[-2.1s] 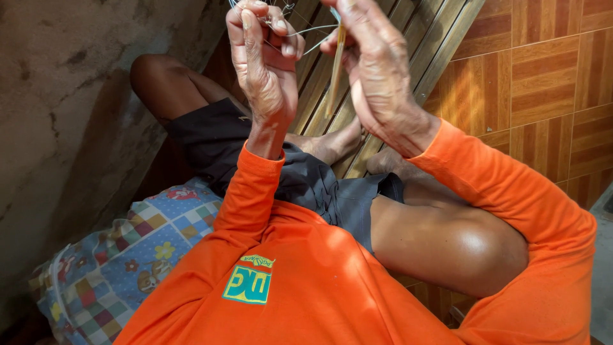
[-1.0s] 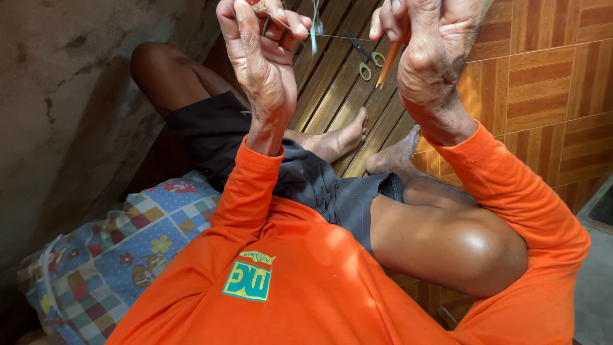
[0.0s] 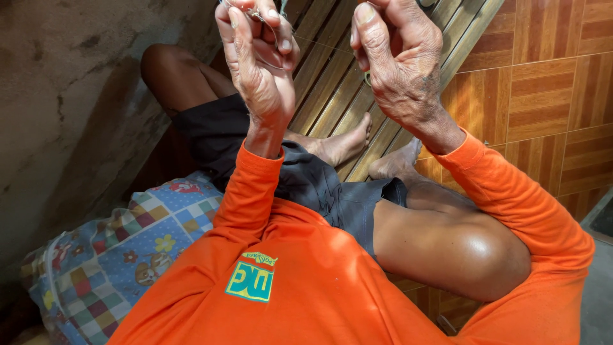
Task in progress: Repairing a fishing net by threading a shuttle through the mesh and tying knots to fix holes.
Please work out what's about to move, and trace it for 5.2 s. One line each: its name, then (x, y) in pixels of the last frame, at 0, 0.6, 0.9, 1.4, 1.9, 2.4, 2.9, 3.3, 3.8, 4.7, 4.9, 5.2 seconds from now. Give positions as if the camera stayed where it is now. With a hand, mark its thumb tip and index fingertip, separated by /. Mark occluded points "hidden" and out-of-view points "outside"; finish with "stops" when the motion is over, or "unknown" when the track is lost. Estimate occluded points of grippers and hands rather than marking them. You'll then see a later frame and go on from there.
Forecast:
wooden netting shuttle: (360, 43) (338, 9) (339, 7) (325, 5) (320, 5) (321, 5) (321, 4) hidden hidden hidden hidden hidden
pale green fishing net: (273, 13) (227, 9) (265, 9) (266, 12) (271, 13) (275, 9) (272, 14) (292, 17) (288, 18) (294, 24) (285, 22) (301, 18)
left hand: (234, 21)/(249, 13) (277, 8)/(231, 17) (288, 14)/(243, 15) (296, 28)/(257, 26) (298, 34)/(268, 20) (281, 28)/(266, 29) (254, 23)/(240, 12) (253, 28)/(248, 14) (267, 35)/(258, 27) (274, 32)/(274, 5) (278, 36)/(265, 22) (282, 29)/(278, 7)
right hand: (361, 14)/(351, 6) (344, 31)/(330, 2) (344, 26)/(338, 14) (356, 26)/outside (349, 19)/outside (359, 18)/outside (350, 27)/outside (362, 31)/outside (362, 27)/outside (366, 27)/outside (353, 25)/outside (354, 20)/outside

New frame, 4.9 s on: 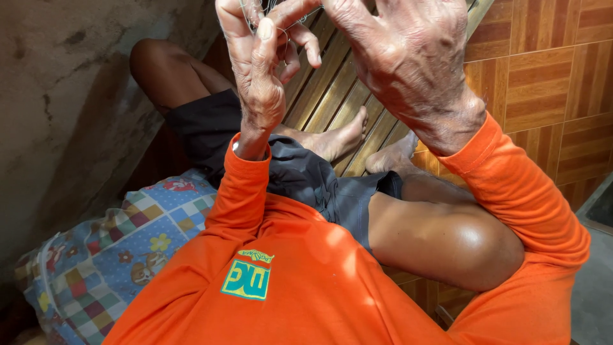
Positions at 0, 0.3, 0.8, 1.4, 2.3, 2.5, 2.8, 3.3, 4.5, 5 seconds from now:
wooden netting shuttle: hidden hidden outside (304, 38) (363, 41) (367, 26) (365, 11) hidden (345, 65) (366, 35)
pale green fishing net: (278, 11) (295, 7) (289, 5) outside outside outside outside outside outside outside
left hand: (271, 26)/(257, 11) (276, 18)/outside (244, 11)/(253, 7) (223, 6)/(236, 7) (212, 5)/(227, 5) (219, 8)/outside (214, 6)/outside (227, 1)/outside (254, 1)/(266, 13) outside/(274, 3)
right hand: (349, 13)/outside (349, 8)/outside (302, 46)/(306, 29) (294, 91)/(287, 96) (323, 43)/(289, 50) (324, 33)/(293, 8) (327, 24)/outside (287, 95)/(280, 54) outside/(364, 5) outside

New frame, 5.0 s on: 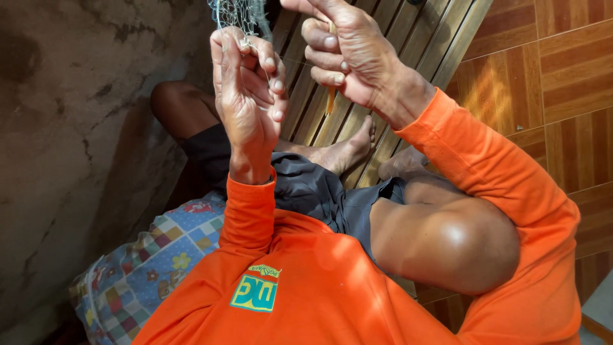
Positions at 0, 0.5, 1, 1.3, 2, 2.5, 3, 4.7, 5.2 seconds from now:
wooden netting shuttle: (332, 59) (347, 43) (380, 49) (385, 39) (408, 32) (432, 16) (417, 26) hidden (421, 40)
pale green fishing net: (239, 14) (248, 8) (247, 18) (253, 22) (268, 17) (274, 18) (242, 15) (323, 32) (316, 40)
left hand: (223, 43)/(238, 53) (207, 46)/(221, 47) (150, 55)/(157, 32) (168, 46)/(178, 43) (118, 64)/(150, 46) (126, 43)/(145, 37) (132, 69)/(153, 72) (319, 61)/(323, 62) (294, 61)/(293, 65)
right hand: outside/(286, 4) outside outside/(396, 10) outside outside outside outside unknown

